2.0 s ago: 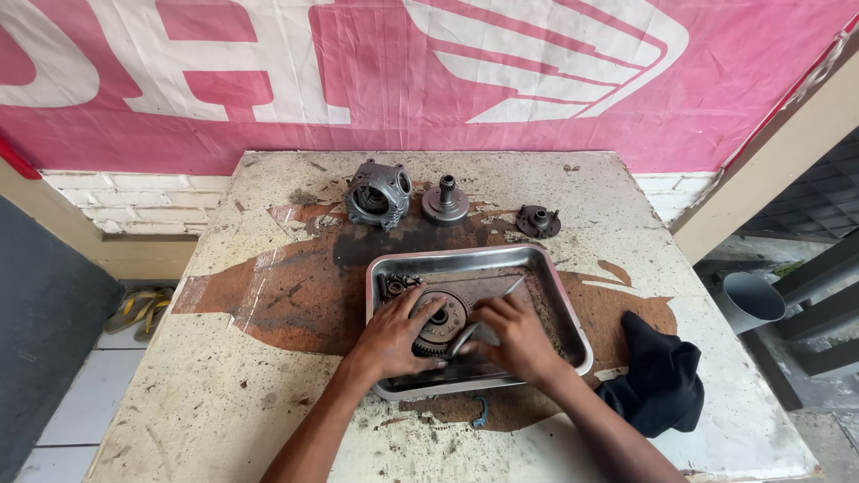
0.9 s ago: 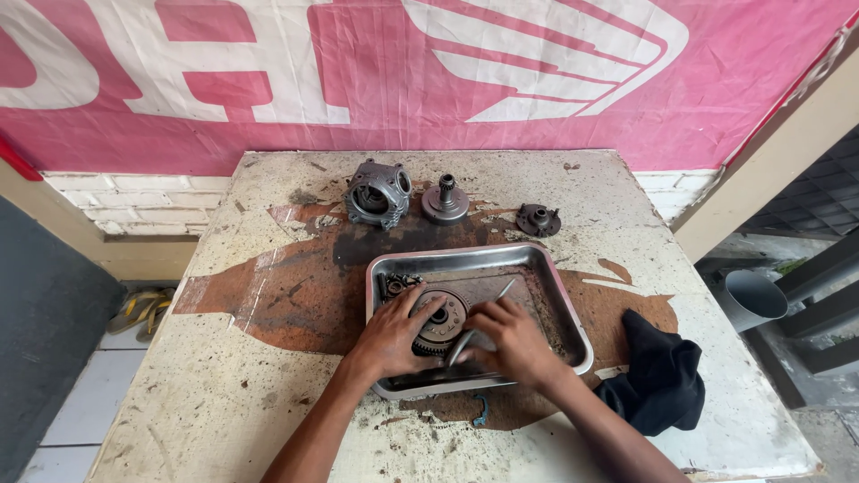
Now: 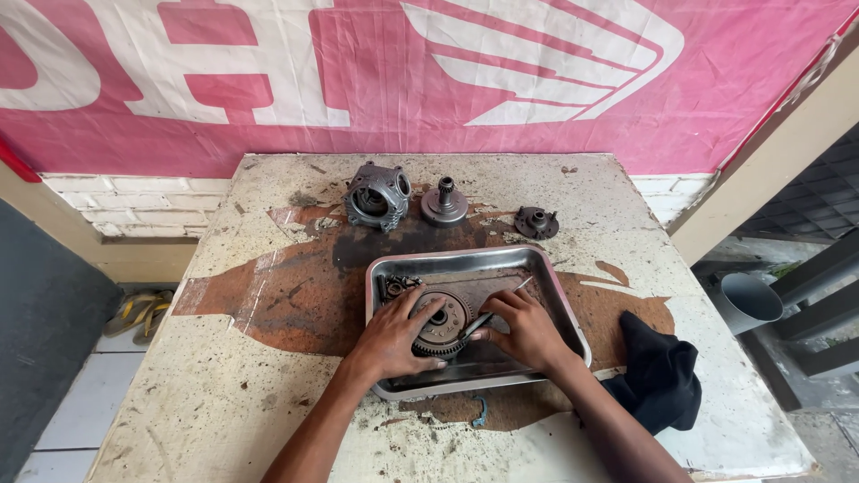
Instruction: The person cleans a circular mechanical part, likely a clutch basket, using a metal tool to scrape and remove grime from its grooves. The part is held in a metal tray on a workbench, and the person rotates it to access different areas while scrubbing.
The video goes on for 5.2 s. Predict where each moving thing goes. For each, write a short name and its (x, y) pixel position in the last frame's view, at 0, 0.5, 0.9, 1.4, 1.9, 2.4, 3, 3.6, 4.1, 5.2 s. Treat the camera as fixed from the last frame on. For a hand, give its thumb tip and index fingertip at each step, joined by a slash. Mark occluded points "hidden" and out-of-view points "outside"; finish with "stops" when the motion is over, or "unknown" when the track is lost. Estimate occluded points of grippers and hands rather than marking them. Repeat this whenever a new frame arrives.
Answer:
slim metal scraping tool: (494, 310) (493, 309) (463, 333) (464, 335) (456, 340) (468, 331) (457, 341) stops
left hand: (438, 366)/(444, 299) (438, 366)/(444, 299) (433, 364)/(447, 296) (434, 367)/(445, 299) (408, 363)/(441, 295) (436, 366)/(444, 297) stops
right hand: (472, 333)/(481, 313) (468, 335)/(477, 313) (444, 369)/(450, 341) (444, 369)/(450, 345) (439, 379)/(443, 350) (447, 360)/(453, 337) (435, 379)/(444, 348) (436, 389)/(437, 353) (433, 384)/(439, 355) (439, 384)/(445, 354)

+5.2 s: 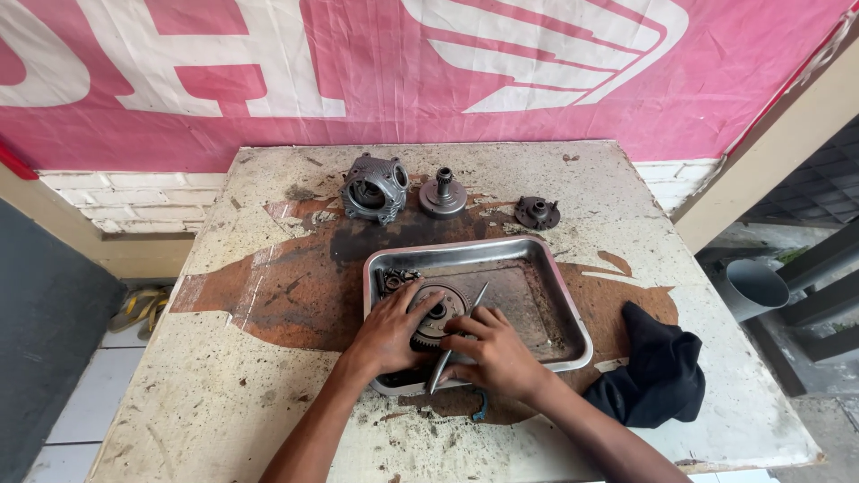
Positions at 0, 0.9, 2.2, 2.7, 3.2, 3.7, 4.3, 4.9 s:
slim metal scraping tool: (456, 337) (491, 306) (455, 337) (458, 334) (460, 329) (464, 328) (455, 338) (454, 331)
left hand: (427, 358)/(442, 291) (434, 361)/(443, 293) (419, 362)/(441, 289) (419, 362)/(440, 289) (440, 372)/(439, 288) (428, 360)/(444, 292) (425, 354)/(442, 294) (427, 364)/(439, 287)
right hand: (436, 378)/(442, 348) (459, 338)/(472, 313) (435, 375)/(438, 347) (439, 366)/(445, 340) (438, 363)/(444, 335) (438, 367)/(446, 339) (431, 372)/(440, 347) (436, 367)/(440, 337)

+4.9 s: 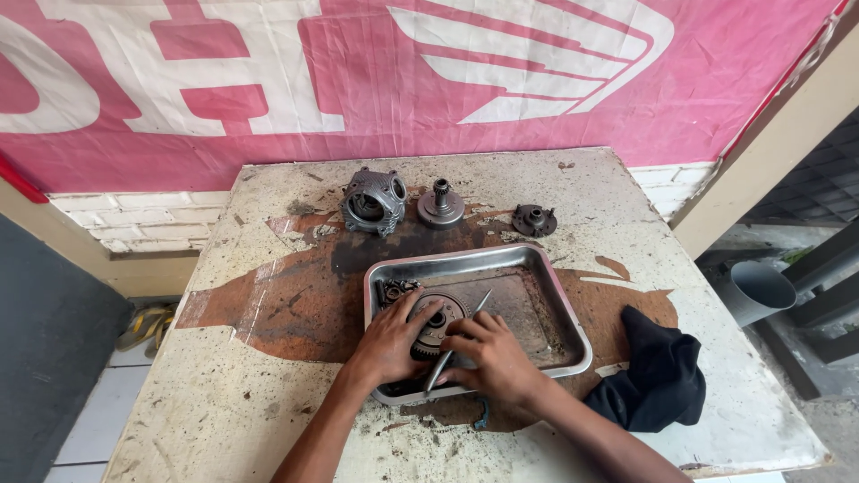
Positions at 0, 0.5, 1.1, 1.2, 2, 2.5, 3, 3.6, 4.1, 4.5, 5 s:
slim metal scraping tool: (456, 341) (460, 339) (467, 330) (476, 320) (469, 330) (483, 320) (517, 293) (493, 312) (489, 308) (474, 319) (467, 326)
right hand: (439, 377)/(443, 348) (439, 376)/(446, 349) (447, 367)/(450, 339) (453, 354)/(459, 328) (446, 367)/(453, 338) (458, 356)/(467, 329) (495, 315)/(506, 296) (467, 343)/(475, 321) (459, 337)/(472, 315) (450, 353)/(460, 327) (443, 361)/(453, 331)

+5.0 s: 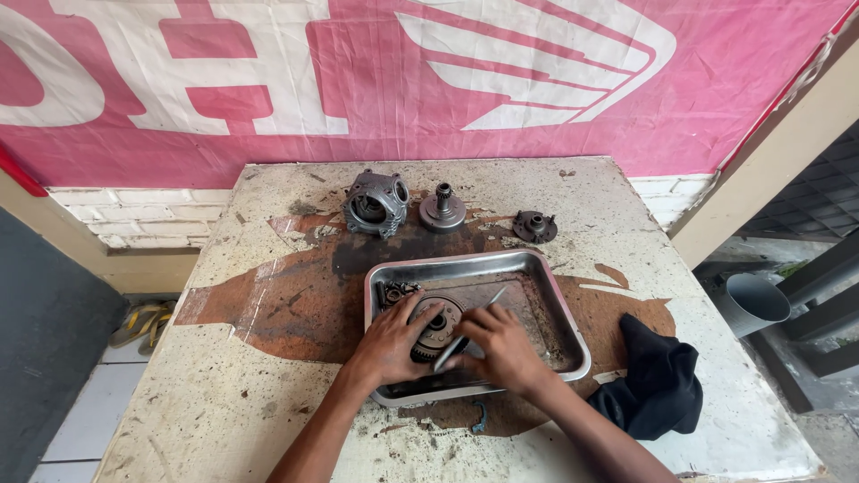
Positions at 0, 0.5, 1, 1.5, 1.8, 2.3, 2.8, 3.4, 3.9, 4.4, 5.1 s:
slim metal scraping tool: (468, 330) (466, 332) (463, 338) (456, 347) (474, 334) (482, 325) (487, 322) (474, 332) (459, 346) (462, 347) (489, 319)
left hand: (446, 376)/(441, 301) (443, 379)/(441, 300) (445, 385)/(441, 301) (406, 365)/(441, 302) (437, 379)/(443, 301) (436, 372)/(442, 304) (440, 372)/(443, 305) (440, 372)/(444, 304) (406, 364)/(442, 303) (420, 373)/(443, 303) (441, 369)/(446, 302)
right hand: (443, 364)/(454, 335) (441, 369)/(452, 336) (440, 376)/(450, 343) (441, 382)/(444, 353) (448, 365)/(460, 337) (459, 362)/(470, 334) (465, 358)/(474, 332) (451, 370)/(459, 342) (443, 381)/(447, 350) (445, 385)/(449, 354) (465, 353)/(475, 327)

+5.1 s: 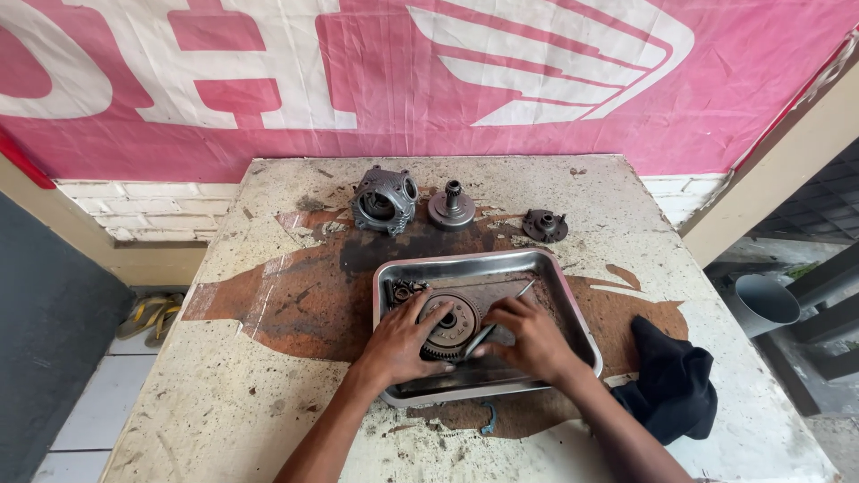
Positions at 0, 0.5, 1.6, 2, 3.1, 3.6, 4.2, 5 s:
slim metal scraping tool: (497, 318) (491, 320) (508, 308) (488, 324) (510, 309) (506, 310) (503, 311) (468, 341)
left hand: (448, 368)/(452, 301) (447, 367)/(450, 300) (443, 369)/(447, 305) (445, 370)/(448, 303) (442, 367)/(449, 301) (440, 368)/(448, 301) (442, 368)/(449, 302) (430, 366)/(446, 302)
right hand: (472, 352)/(482, 326) (464, 355)/(476, 328) (478, 340)/(488, 317) (463, 361)/(472, 333) (485, 333)/(496, 312) (478, 340)/(490, 315) (472, 343)/(484, 319) (444, 377)/(451, 350)

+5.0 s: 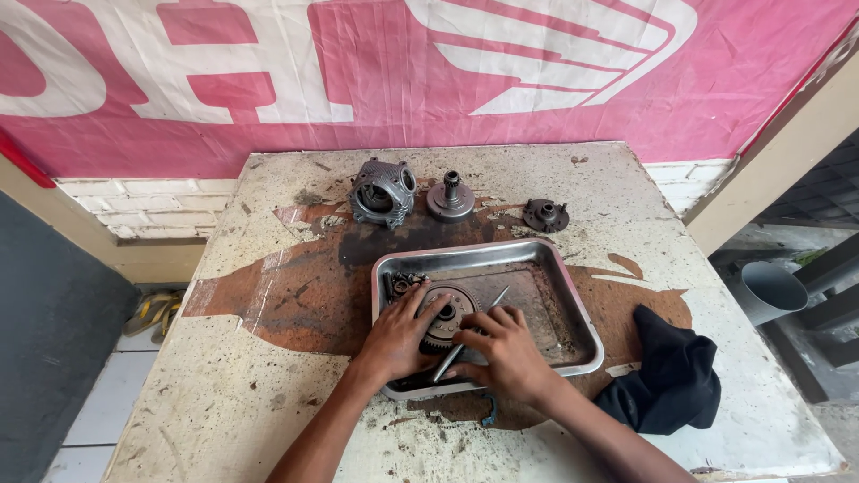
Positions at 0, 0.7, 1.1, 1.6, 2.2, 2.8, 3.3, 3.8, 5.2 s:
slim metal scraping tool: (470, 334) (492, 313) (475, 330) (476, 331) (484, 324) (486, 326) (494, 320) (491, 320) (486, 322)
left hand: (432, 359)/(447, 295) (451, 362)/(445, 291) (453, 370)/(446, 290) (450, 369)/(445, 292) (450, 368)/(445, 293) (449, 372)/(446, 296) (443, 364)/(447, 297) (444, 364)/(449, 296) (451, 367)/(447, 292)
right hand: (445, 371)/(452, 344) (465, 352)/(477, 321) (453, 368)/(458, 336) (455, 370)/(462, 338) (465, 357)/(471, 330) (467, 361)/(470, 331) (469, 351)/(479, 325) (467, 352)/(475, 326) (464, 353)/(472, 323)

